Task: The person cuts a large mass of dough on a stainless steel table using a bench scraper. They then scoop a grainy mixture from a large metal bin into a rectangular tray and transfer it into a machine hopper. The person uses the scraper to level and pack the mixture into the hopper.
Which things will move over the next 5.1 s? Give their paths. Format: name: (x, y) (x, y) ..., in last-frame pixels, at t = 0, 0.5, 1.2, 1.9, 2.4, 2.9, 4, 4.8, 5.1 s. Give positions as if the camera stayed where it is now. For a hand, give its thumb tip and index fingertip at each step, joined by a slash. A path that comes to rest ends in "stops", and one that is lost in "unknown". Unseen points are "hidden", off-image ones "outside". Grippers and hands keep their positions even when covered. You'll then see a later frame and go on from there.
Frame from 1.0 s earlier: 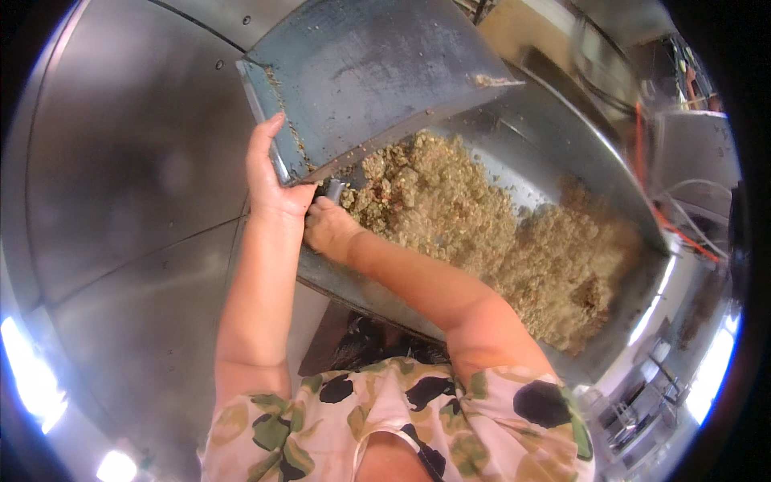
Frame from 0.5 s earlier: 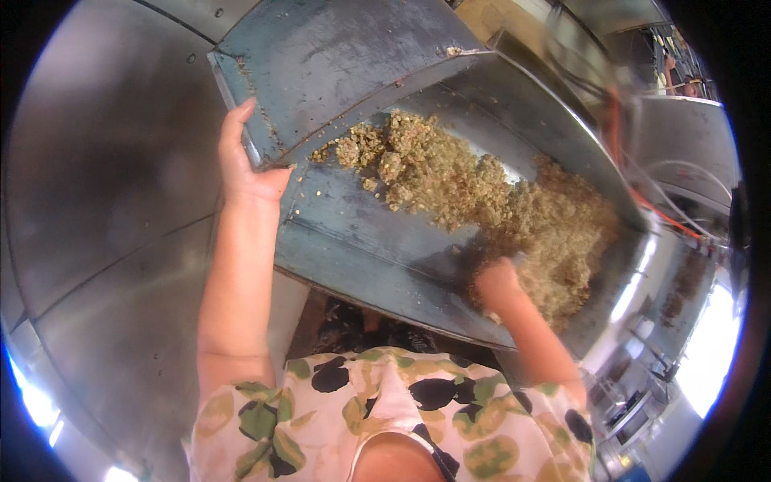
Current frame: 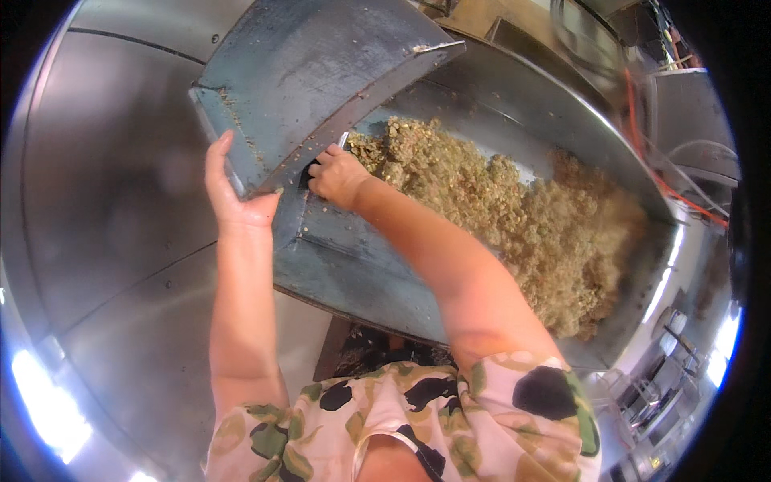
rectangular metal scoop tray: (311, 78) (310, 77) (307, 70) (310, 71) (299, 85) (298, 91) (301, 72) (347, 81) (413, 186)
metal bench scraper: (325, 157) (527, 222) (507, 144) (368, 124) (413, 196) (431, 238) (475, 175) (562, 217) (612, 294)
grainy nut mixture: (512, 223) (561, 232) (556, 232) (558, 238) stops
left hand: (225, 130)/(243, 116) (226, 132)/(243, 121) (220, 133)/(235, 125) (223, 128)/(236, 117) (216, 134)/(242, 118) (223, 133)/(244, 117) (224, 133)/(242, 124) (257, 136)/(268, 125) (348, 194)/(346, 171)
right hand: (325, 190)/(324, 187) (513, 244)/(513, 239) (493, 174)/(489, 170) (365, 163)/(362, 158) (404, 244)/(393, 231) (431, 277)/(428, 272) (455, 220)/(449, 207) (570, 221)/(571, 210) (619, 289)/(632, 287)

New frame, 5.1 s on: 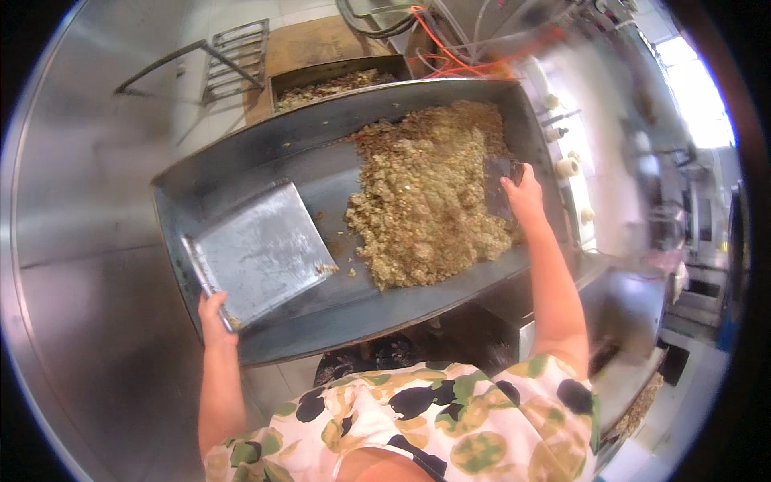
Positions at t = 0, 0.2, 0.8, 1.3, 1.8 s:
rectangular metal scoop tray: (260, 255) (289, 257) (344, 221) (354, 210) (356, 212)
metal bench scraper: (501, 186) (512, 187) (471, 182) (453, 179) (412, 175)
grainy nut mixture: (428, 193) (428, 193) (435, 181) (426, 181) (428, 177)
left hand: (220, 294)/(218, 279) (254, 285)/(250, 270) (319, 226)/(314, 226) (332, 209)/(326, 215) (327, 212)/(322, 220)
right hand: (502, 176)/(518, 162) (510, 184)/(525, 174) (471, 179)/(479, 179) (447, 175)/(454, 174) (411, 175)/(423, 174)

